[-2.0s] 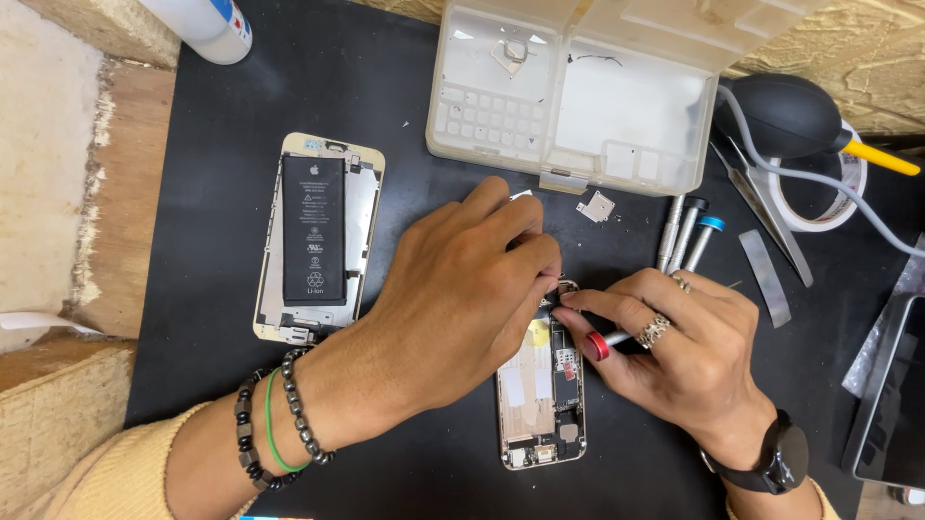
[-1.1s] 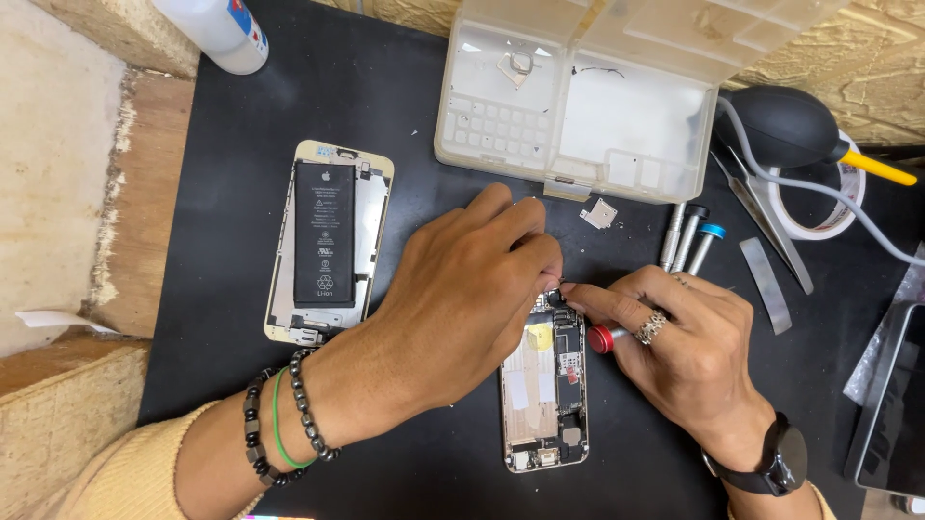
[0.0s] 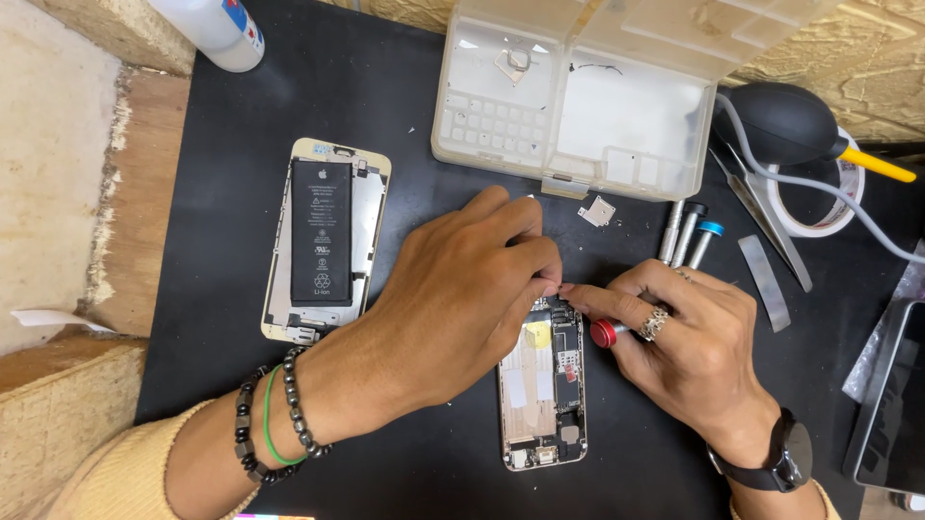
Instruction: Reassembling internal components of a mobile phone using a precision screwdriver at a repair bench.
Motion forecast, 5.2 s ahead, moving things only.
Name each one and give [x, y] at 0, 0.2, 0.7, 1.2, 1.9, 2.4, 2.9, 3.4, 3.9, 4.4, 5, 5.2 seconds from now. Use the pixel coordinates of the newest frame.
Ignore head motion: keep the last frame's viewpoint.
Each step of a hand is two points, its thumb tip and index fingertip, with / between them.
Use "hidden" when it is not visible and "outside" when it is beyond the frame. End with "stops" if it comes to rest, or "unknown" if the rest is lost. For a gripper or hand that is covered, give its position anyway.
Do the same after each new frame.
red-capped precision screwdriver: [620, 328] [624, 329] [617, 332] [636, 326] [628, 326] [635, 323] [635, 322] [628, 324] [622, 323] [627, 332] [654, 321] [661, 313]
small black camera module: [558, 299] [561, 296] [557, 298] [567, 293] [567, 297] [566, 296] [566, 297] [565, 296] [558, 296] [563, 295] [581, 292] [589, 288]
left hand: [540, 271]/[540, 291] [543, 273]/[540, 293] [545, 270]/[542, 290] [541, 270]/[541, 290] [546, 270]/[544, 287] [544, 267]/[543, 284] [540, 265]/[542, 285] [542, 267]/[540, 287] [533, 264]/[536, 285] [528, 264]/[524, 286] [512, 264]/[520, 280] [494, 265]/[513, 276]
right hand: [596, 300]/[570, 288] [596, 302]/[575, 287] [587, 297]/[570, 287] [587, 300]/[578, 281] [567, 306]/[573, 286] [563, 312]/[580, 285] [561, 312]/[575, 287] [573, 302]/[573, 287] [555, 314]/[567, 285] [574, 297]/[578, 297] [593, 288]/[594, 288] [604, 283]/[604, 285]

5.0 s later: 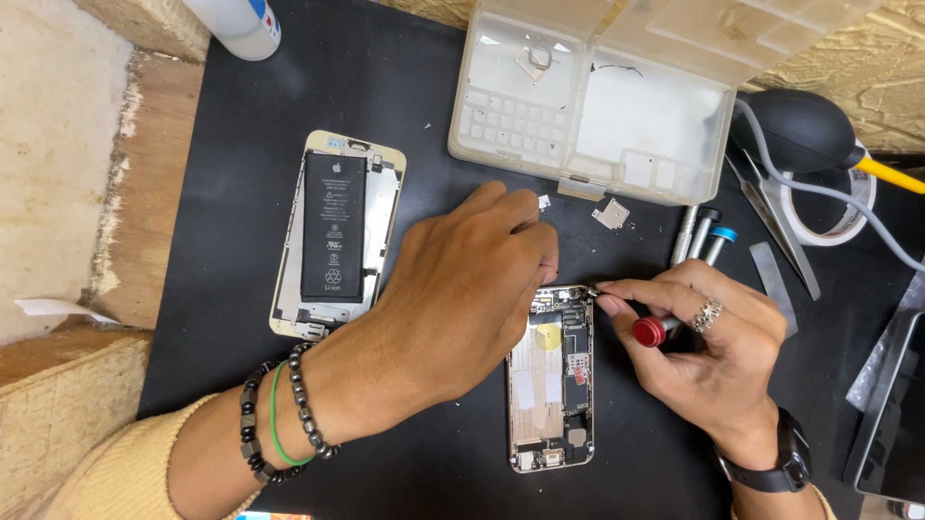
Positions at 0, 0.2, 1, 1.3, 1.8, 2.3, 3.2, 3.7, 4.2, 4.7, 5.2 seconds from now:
red-capped precision screwdriver: [668, 325] [674, 317] [680, 328] [672, 329] [702, 309] [759, 282] [743, 289] [740, 293] [731, 293] [655, 318] [642, 319]
left hand: [525, 264]/[533, 280] [506, 265]/[525, 276] [598, 301]/[590, 290] [595, 294]/[588, 297] [595, 294]/[585, 309] [589, 295]/[618, 278] [529, 281]/[561, 306] [529, 286]/[540, 322] [557, 275]/[533, 311] [532, 266]/[531, 307] [537, 266]/[531, 302]
right hand: [606, 290]/[607, 290] [617, 285]/[616, 287] [611, 295]/[620, 293] [601, 307]/[609, 298] [649, 292]/[637, 281] [738, 299]/[747, 244] [717, 296]/[721, 251] [713, 297]/[717, 255] [677, 282]/[689, 262] [588, 311]/[593, 288] [595, 310]/[589, 291]

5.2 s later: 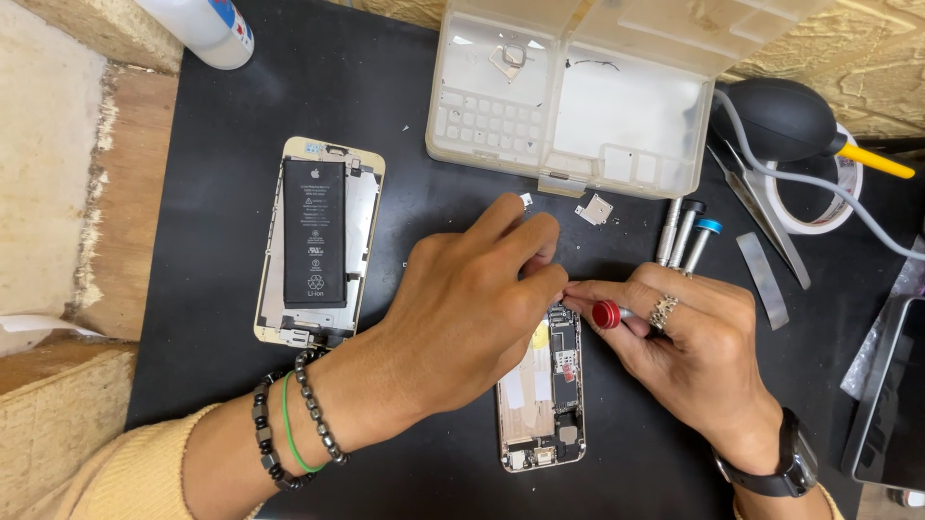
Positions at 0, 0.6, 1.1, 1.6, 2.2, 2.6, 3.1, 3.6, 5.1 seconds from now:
red-capped precision screwdriver: [626, 315] [624, 309] [625, 305] [642, 302] [603, 352] [598, 351] [632, 321] [619, 304] [635, 306]
left hand: [520, 265]/[514, 301] [548, 284]/[535, 287] [555, 285]/[535, 293] [533, 266]/[517, 307] [523, 280]/[512, 315] [518, 286]/[511, 314] [546, 277]/[510, 316] [543, 287]/[530, 300] [526, 281]/[530, 299]
right hand: [580, 307]/[573, 288] [574, 307]/[571, 286] [571, 309]/[569, 284] [580, 297]/[578, 273] [587, 324]/[569, 305] [582, 331]/[564, 308] [603, 296]/[584, 295] [575, 295]/[573, 283] [581, 305]/[575, 282]

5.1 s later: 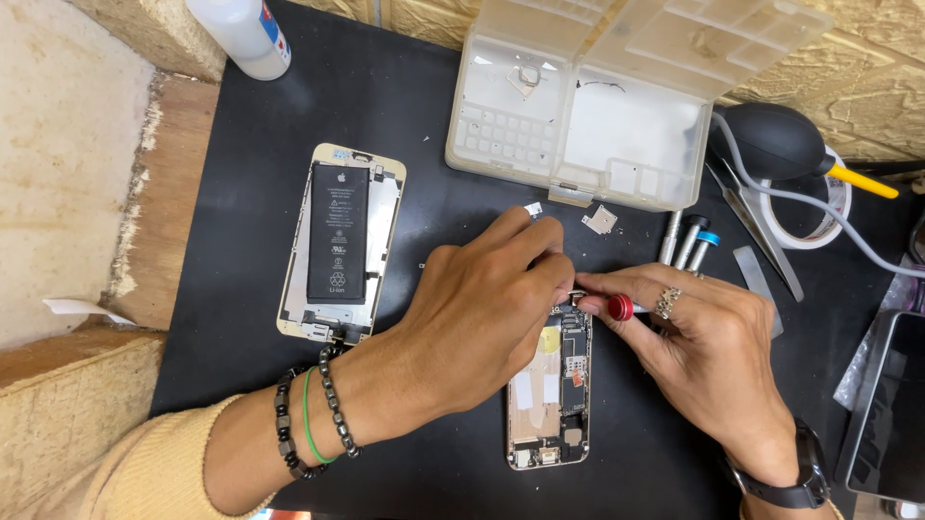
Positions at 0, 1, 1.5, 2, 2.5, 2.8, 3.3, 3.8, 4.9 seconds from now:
small black camera module: [575, 296] [584, 303] [581, 307] [583, 305] [584, 312] stops
left hand: [537, 284]/[541, 300] [574, 293]/[556, 306] [575, 297]/[561, 308] [571, 296]/[562, 307] [585, 314]/[577, 307] [583, 308]/[576, 308] [578, 301]/[577, 308] [586, 311]/[580, 310] [576, 305]/[589, 310]
right hand: [588, 308]/[582, 286] [598, 307]/[579, 296] [590, 306]/[580, 302] [587, 311]/[581, 307] [588, 317]/[594, 325] [592, 316]/[582, 314] [596, 310]/[596, 326] [594, 312]/[583, 315] [597, 317]/[592, 321]

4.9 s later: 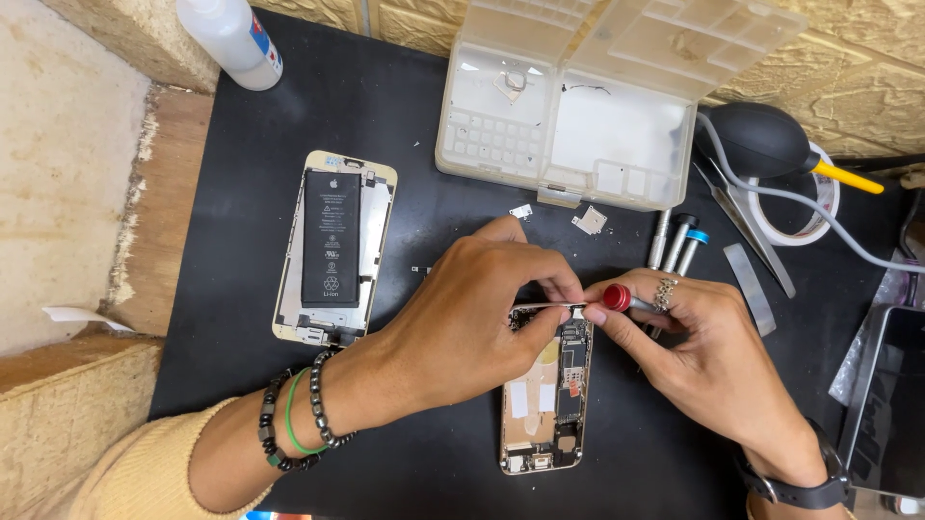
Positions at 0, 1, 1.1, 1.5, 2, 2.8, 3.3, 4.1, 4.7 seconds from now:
red-capped precision screwdriver: [639, 303] [637, 300] [638, 300] [639, 300] [631, 302] [754, 257] [742, 289] [729, 295] [694, 302]
left hand: [565, 304]/[578, 309] [554, 292]/[572, 303] [551, 293]/[573, 301] [564, 294]/[568, 307] [592, 255]/[551, 285] [544, 268]/[560, 263] [509, 254]/[500, 292] [495, 258]/[524, 283] [582, 294]/[592, 299]
right hand: [587, 316]/[583, 320] [583, 309]/[583, 311] [583, 308]/[583, 310] [586, 307]/[569, 299] [574, 317]/[577, 300] [755, 264]/[788, 181] [749, 288]/[806, 283] [722, 294]/[785, 287] [599, 322]/[699, 293]

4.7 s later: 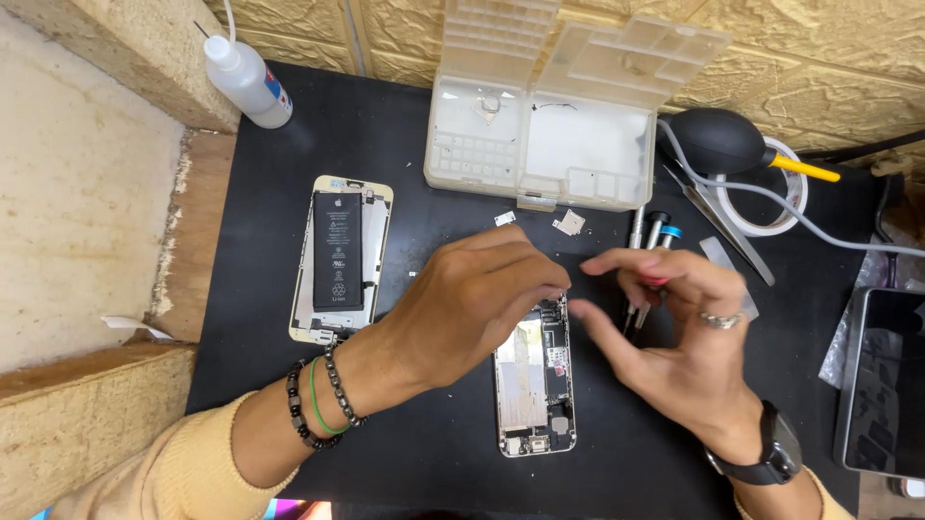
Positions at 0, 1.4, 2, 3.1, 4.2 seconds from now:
red-capped precision screwdriver: [655, 286] [618, 308] [615, 298] [629, 288] [615, 312]
left hand: [553, 284]/[561, 287] [549, 280]/[568, 273] [545, 282]/[563, 267] [537, 274]/[563, 258] [492, 276]/[506, 300]
right hand: [576, 311]/[654, 277] [570, 297]/[612, 299] [563, 293]/[604, 291] [582, 295]/[611, 268] [557, 310]/[564, 291]

